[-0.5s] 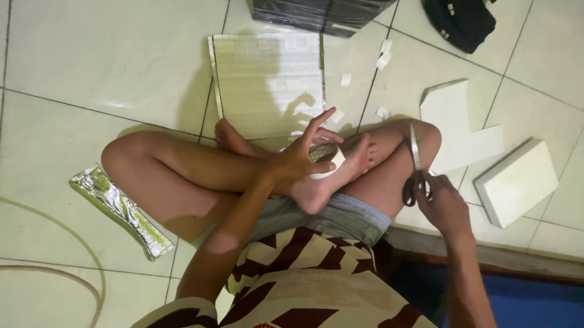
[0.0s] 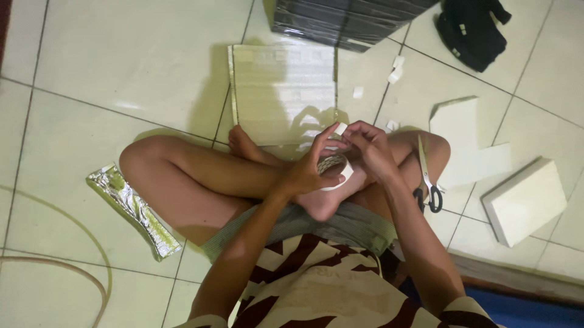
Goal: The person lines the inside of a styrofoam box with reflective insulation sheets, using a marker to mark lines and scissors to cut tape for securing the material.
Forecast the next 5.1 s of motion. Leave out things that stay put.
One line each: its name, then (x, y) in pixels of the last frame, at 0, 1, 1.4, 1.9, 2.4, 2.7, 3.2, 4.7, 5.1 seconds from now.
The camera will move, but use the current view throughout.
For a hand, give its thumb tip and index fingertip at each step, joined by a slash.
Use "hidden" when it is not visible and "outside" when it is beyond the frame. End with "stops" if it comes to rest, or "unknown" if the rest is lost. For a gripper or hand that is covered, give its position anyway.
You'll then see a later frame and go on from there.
roll of white double-sided tape: (335, 170) (324, 167) (325, 168) (317, 166) (315, 158) (312, 154) (311, 151) (323, 156) (325, 167)
black-handled scissors: (426, 179) (426, 179) (426, 179) (426, 179) (426, 179) (425, 181) (413, 175) (413, 155) (419, 178)
small piece of white tape: (341, 128) (325, 100) (327, 99) (324, 94) hidden hidden hidden hidden hidden
left hand: (343, 181)/(336, 123) (332, 167)/(333, 139) (331, 167)/(336, 152) (325, 168)/(327, 149) (321, 175)/(326, 142) (318, 164)/(320, 134) (316, 161)/(309, 122) (326, 167)/(321, 124) (326, 176)/(325, 139)
right hand: (350, 134)/(345, 134) (331, 98)/(333, 102) (331, 98)/(335, 101) (322, 94)/(343, 99) (401, 134)/(404, 129) (428, 191)/(434, 183) (415, 194)/(412, 171) (422, 174)/(415, 153) (414, 184)/(421, 176)

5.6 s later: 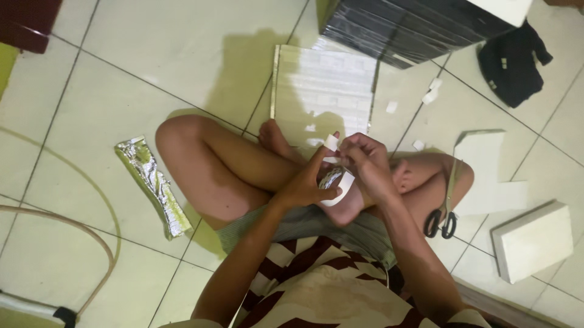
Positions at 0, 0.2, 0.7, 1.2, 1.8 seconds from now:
roll of white double-sided tape: (336, 184) (324, 182) (314, 184) (313, 185) (315, 174)
small piece of white tape: (331, 142) (314, 140) (292, 99) (290, 103) (299, 102)
left hand: (340, 194)/(335, 145) (327, 190)/(321, 152) (319, 194)/(326, 161) (316, 196)/(328, 170) (316, 193)/(324, 161)
right hand: (343, 145)/(341, 148) (322, 142)/(321, 142) (302, 102)/(304, 106) (291, 99)/(296, 105) (303, 105)/(314, 110)

